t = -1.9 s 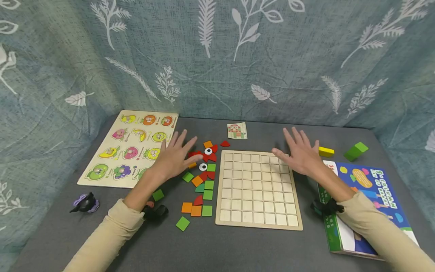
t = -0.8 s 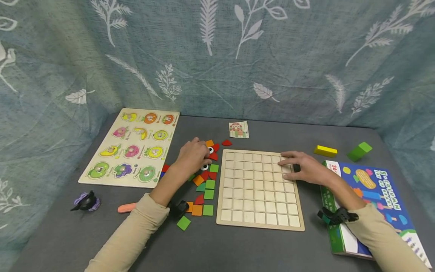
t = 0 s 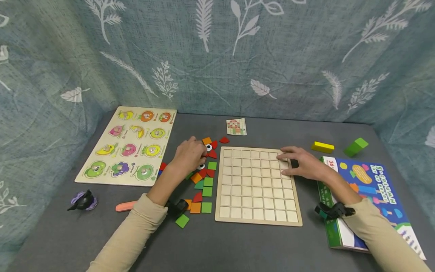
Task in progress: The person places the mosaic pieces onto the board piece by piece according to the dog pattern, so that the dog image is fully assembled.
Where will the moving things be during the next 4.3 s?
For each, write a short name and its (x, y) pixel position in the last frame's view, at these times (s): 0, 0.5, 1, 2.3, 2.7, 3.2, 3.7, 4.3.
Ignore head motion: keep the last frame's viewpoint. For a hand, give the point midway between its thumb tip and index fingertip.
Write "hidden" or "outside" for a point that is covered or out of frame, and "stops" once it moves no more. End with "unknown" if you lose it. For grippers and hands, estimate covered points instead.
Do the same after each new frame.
red quarter-circle tile: hidden hidden (226, 154) (237, 154) stops
orange square tile: (183, 162) (183, 162) (183, 162) (183, 162) (183, 162) (180, 161) (179, 162) (222, 156)
left hand: (196, 160) (198, 158) (219, 157) (199, 160) (168, 164) (176, 162) (175, 162) (218, 157)

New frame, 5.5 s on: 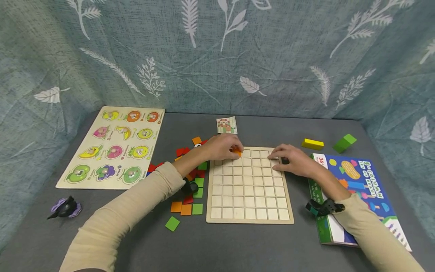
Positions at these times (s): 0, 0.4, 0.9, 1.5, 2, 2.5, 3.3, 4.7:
red quarter-circle tile: (179, 152) (179, 152) (179, 152) (179, 152) (179, 152) (177, 149) (223, 143) (246, 153)
left hand: (232, 155) (210, 165) (168, 185) (157, 169) (169, 158) (173, 151) (218, 147) (211, 145)

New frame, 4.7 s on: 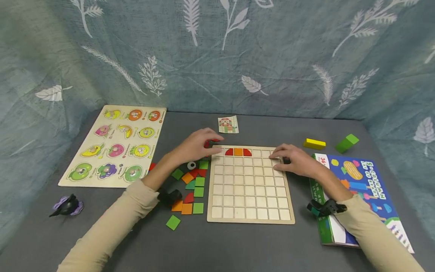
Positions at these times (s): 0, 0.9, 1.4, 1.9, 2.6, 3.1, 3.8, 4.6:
red quarter-circle tile: (152, 166) (152, 166) (154, 168) (172, 156) (220, 158) stops
left hand: (212, 145) (148, 169) (148, 168) (169, 158) (213, 157) (216, 159) (197, 176) (173, 223)

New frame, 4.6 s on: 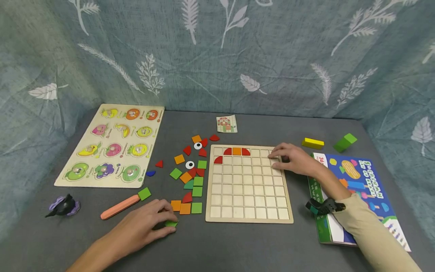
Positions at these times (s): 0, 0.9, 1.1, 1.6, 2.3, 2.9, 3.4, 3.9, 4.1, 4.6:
green square tile: (171, 223) (176, 220) (187, 205) (216, 171) stops
red quarter-circle tile: (187, 198) (187, 198) (187, 198) (187, 198) (187, 198) (187, 198) (187, 198) (187, 196) (186, 195) (195, 191)
left hand: (171, 223) (170, 222) (181, 207) (209, 171) (211, 173) (175, 196) (185, 201) (184, 196) (184, 195) (193, 191)

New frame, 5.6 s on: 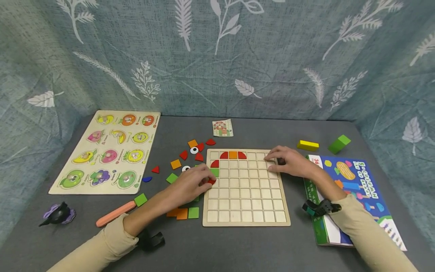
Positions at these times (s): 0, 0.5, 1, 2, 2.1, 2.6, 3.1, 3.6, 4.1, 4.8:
round white eye piece: (186, 168) (186, 168) (186, 168) (186, 168) (186, 168) (186, 168) (187, 166) (192, 162) (223, 161) (223, 163)
left hand: (206, 182) (208, 184) (206, 184) (155, 184) (155, 185) (177, 175) (186, 168) (191, 165) (214, 165) (216, 167)

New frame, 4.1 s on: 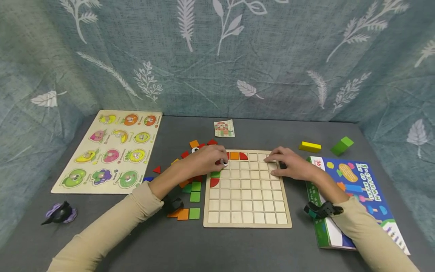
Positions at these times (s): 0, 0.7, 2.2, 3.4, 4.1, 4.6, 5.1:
round white eye piece: (195, 150) (195, 150) (194, 154) (239, 157) (246, 158) (249, 159) (246, 165)
left hand: (216, 166) (217, 168) (187, 159) (233, 158) (243, 156) (242, 156) (239, 163)

